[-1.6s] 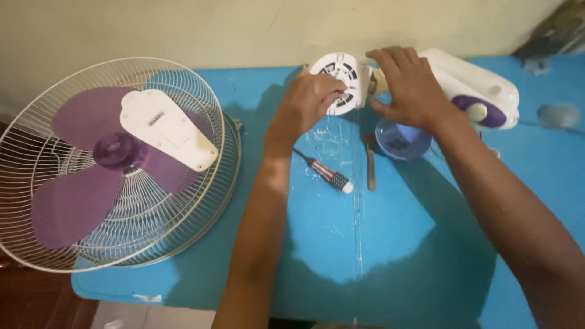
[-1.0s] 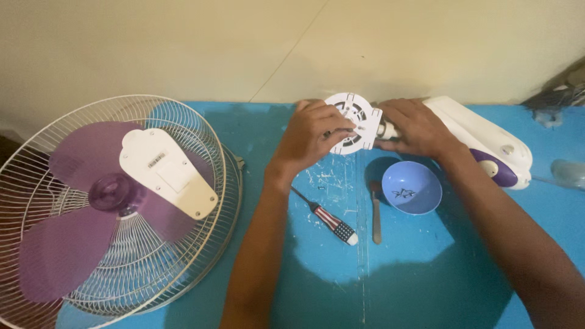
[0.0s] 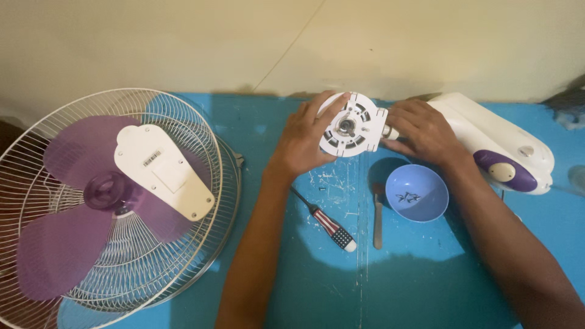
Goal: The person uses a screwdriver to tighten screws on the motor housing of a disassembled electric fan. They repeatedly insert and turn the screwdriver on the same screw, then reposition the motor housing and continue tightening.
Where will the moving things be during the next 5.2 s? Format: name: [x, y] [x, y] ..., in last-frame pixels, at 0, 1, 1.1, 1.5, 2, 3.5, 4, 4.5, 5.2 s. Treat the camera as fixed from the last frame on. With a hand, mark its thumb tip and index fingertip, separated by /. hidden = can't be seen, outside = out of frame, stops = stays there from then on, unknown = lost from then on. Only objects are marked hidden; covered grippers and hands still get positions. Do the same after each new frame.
left hand: [340, 155]/[348, 95] [341, 158]/[344, 99] [342, 158]/[345, 99] [342, 158]/[344, 98] [316, 195]/[318, 174] [342, 150]/[343, 148] [347, 147]/[348, 145] [346, 153]/[344, 142] [340, 147]/[348, 138]

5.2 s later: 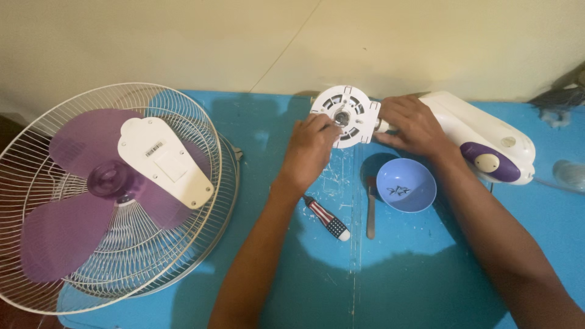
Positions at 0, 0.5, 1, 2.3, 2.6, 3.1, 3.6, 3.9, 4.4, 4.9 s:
white fan motor housing with attached stand: [346, 115] [345, 115] [344, 115] [344, 116] [342, 117] [338, 122] [338, 124] [327, 134] [327, 173] [327, 173]
screwdriver with American flag handle: [324, 217] [324, 217] [324, 217] [324, 217] [324, 217] [324, 217] [324, 217] [319, 214] [335, 221] [334, 211]
left hand: [334, 139]/[342, 130] [329, 146]/[341, 134] [341, 147]/[335, 132] [329, 138]/[339, 134] [338, 144]/[335, 135] [330, 162]/[326, 149] [333, 177]/[325, 170] [352, 253]/[339, 218] [342, 263]/[348, 241] [331, 251]/[345, 231]
right hand: [376, 135]/[376, 112] [376, 134]/[375, 110] [375, 135]/[375, 111] [374, 135]/[374, 113] [375, 136]/[375, 115] [374, 147]/[371, 127] [380, 153]/[374, 132] [395, 146]/[396, 117] [339, 183]/[335, 183] [339, 178]/[340, 167]

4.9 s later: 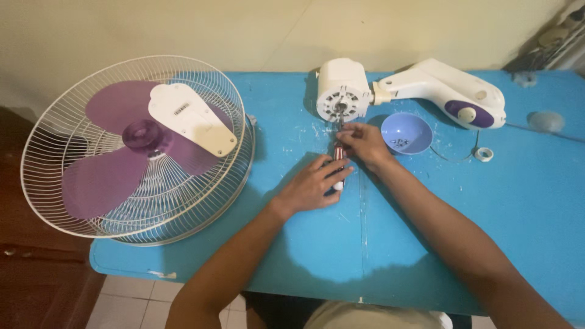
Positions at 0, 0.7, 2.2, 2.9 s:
left hand: [339, 192]/[351, 171] [338, 191]/[349, 166] [344, 183]/[332, 164] [347, 172]/[348, 167]

